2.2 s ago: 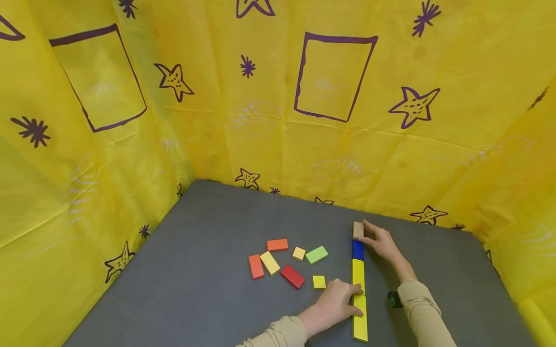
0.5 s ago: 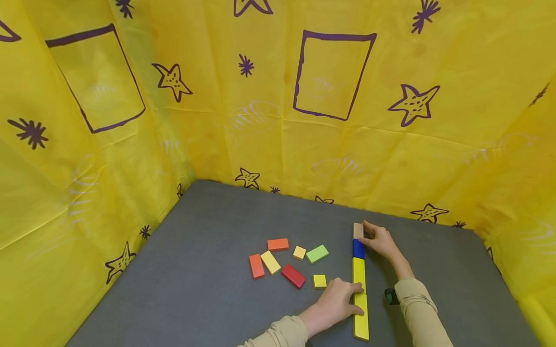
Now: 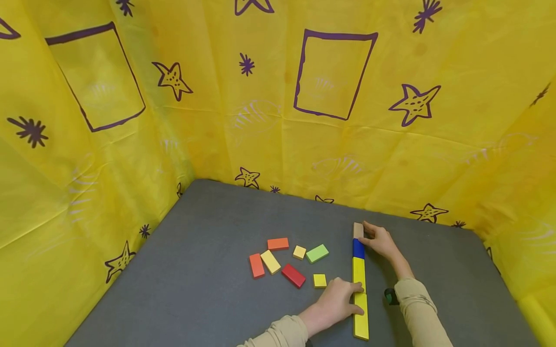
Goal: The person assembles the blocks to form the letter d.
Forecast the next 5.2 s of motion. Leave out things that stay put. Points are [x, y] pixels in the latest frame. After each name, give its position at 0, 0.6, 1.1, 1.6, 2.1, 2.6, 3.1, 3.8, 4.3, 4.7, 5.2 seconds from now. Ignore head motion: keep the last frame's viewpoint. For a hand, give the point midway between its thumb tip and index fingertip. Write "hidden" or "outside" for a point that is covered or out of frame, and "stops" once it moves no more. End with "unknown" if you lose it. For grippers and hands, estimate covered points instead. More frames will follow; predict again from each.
right hand: [360, 232] [360, 232] [360, 232] [361, 232] [361, 241] [355, 262] [366, 282] [361, 294] stops

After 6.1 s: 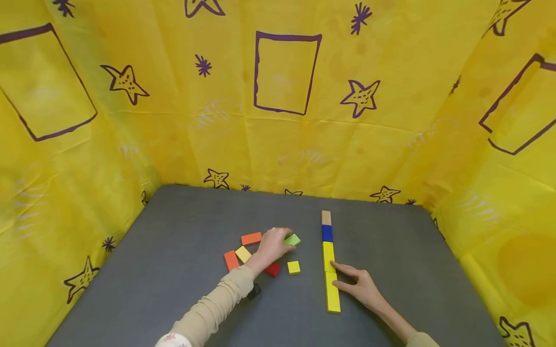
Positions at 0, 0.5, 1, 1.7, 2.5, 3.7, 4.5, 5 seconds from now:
green rectangular block: [293, 240] [292, 241] [293, 241] [296, 239] [312, 231] stops
left hand: [292, 243] [289, 245] [289, 246] [293, 242] [308, 232] [311, 235] stops

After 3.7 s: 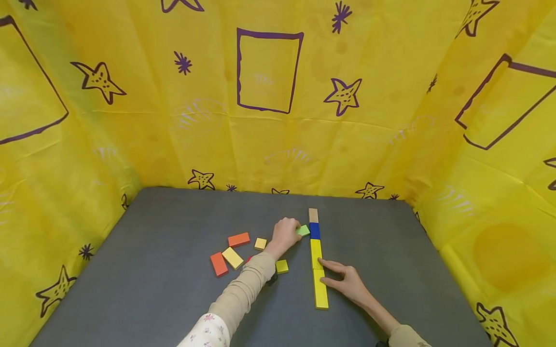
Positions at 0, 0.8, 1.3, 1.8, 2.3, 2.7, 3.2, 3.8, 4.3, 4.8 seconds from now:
left hand: [298, 234] [298, 233] [298, 233] [298, 233] [298, 233] [296, 228] [289, 228] [266, 229] [241, 239] [240, 241]

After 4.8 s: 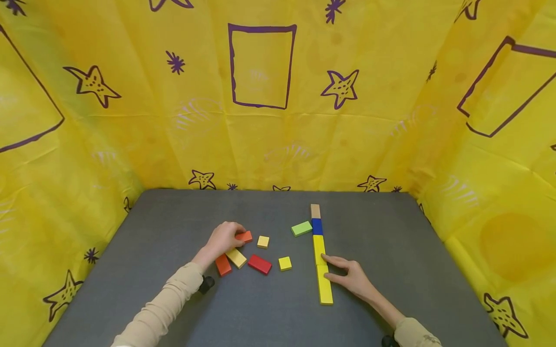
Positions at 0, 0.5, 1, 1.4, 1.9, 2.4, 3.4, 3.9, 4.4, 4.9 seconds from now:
orange rectangular block: [245, 236] [262, 228] [286, 232] stops
left hand: [241, 239] [260, 230] [283, 236] stops

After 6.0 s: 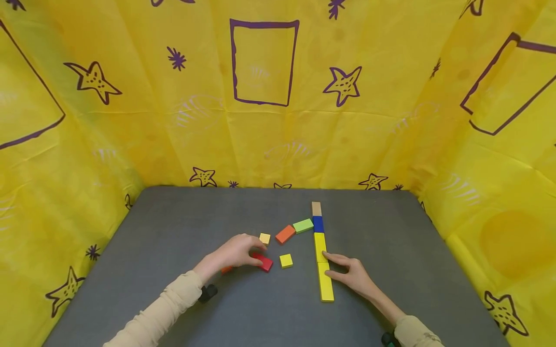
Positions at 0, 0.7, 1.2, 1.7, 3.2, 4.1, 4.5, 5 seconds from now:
red rectangular block: [264, 262] [264, 262] [263, 261] [264, 262] [268, 246] [273, 247] stops
left hand: [261, 260] [238, 260] [251, 263] [259, 265] [264, 255] [270, 256] stops

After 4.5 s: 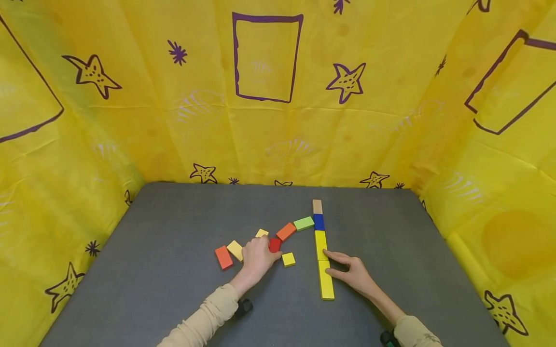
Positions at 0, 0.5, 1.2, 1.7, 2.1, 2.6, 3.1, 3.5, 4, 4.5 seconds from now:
left hand: [272, 254] [272, 254] [273, 254] [273, 254] [273, 254] [270, 254] [245, 249] [240, 256] [237, 255] [239, 260]

